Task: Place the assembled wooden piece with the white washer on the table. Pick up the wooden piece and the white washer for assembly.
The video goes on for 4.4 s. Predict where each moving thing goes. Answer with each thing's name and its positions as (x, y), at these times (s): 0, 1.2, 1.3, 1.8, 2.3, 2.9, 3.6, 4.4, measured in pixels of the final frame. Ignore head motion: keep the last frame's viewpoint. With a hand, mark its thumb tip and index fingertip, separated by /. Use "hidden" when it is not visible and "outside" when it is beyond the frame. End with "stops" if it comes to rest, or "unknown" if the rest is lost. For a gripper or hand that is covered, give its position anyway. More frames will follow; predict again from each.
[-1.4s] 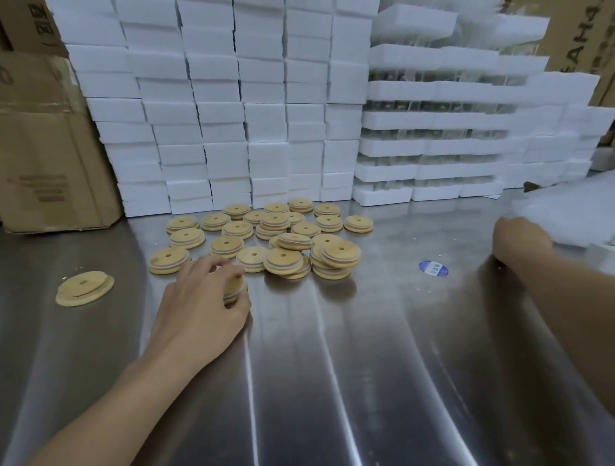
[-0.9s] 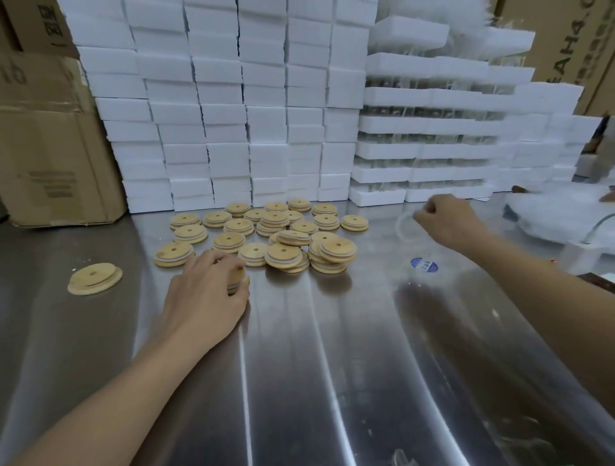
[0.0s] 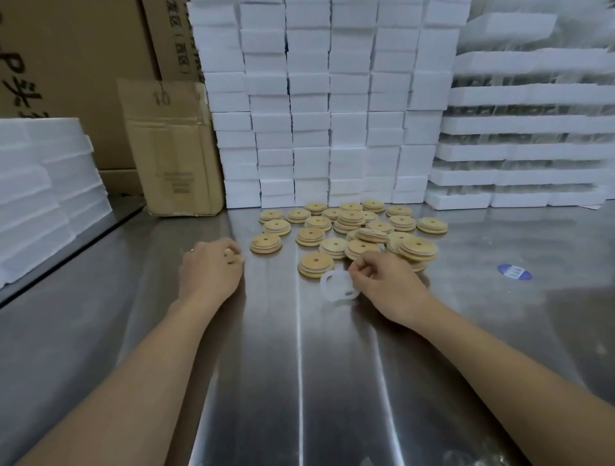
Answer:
round wooden lid with center hole: (229, 255) (332, 267) (333, 267) (338, 264) (337, 274) (333, 274) (333, 274) (334, 279)
translucent white ring washer: (338, 286) (334, 263) (336, 265) (338, 263) (338, 274) (334, 273) (334, 272) (336, 280)
left hand: (239, 257)/(241, 252) (332, 251)/(334, 242) (329, 259)/(332, 238) (337, 252)/(334, 232) (341, 263)/(343, 250) (326, 263)/(328, 251) (326, 264)/(329, 254) (338, 261)/(342, 255)
right hand: (355, 272)/(351, 278) (349, 251)/(350, 251) (350, 251)/(352, 253) (345, 251)/(346, 245) (340, 264)/(346, 263) (350, 266)/(352, 269) (351, 267)/(354, 274) (346, 261)/(347, 265)

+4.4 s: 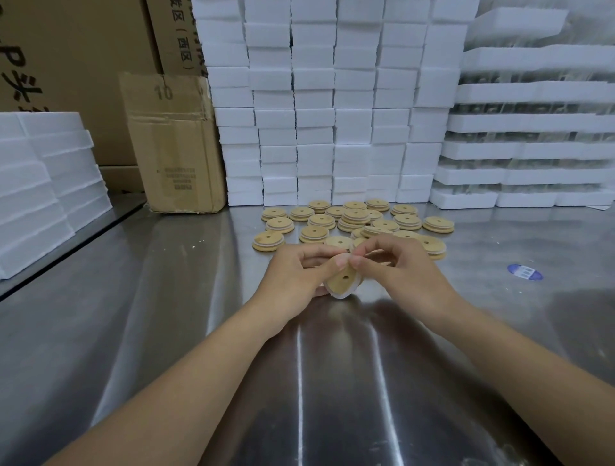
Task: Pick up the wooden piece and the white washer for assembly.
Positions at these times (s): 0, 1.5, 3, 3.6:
round wooden lid with center hole: (341, 277) (346, 274) (335, 261) (328, 258)
translucent white ring washer: (342, 278) (346, 272) (335, 263) (328, 259)
left hand: (345, 258)/(348, 252) (341, 255)/(344, 250) (333, 247)/(333, 232) (347, 269)/(327, 235)

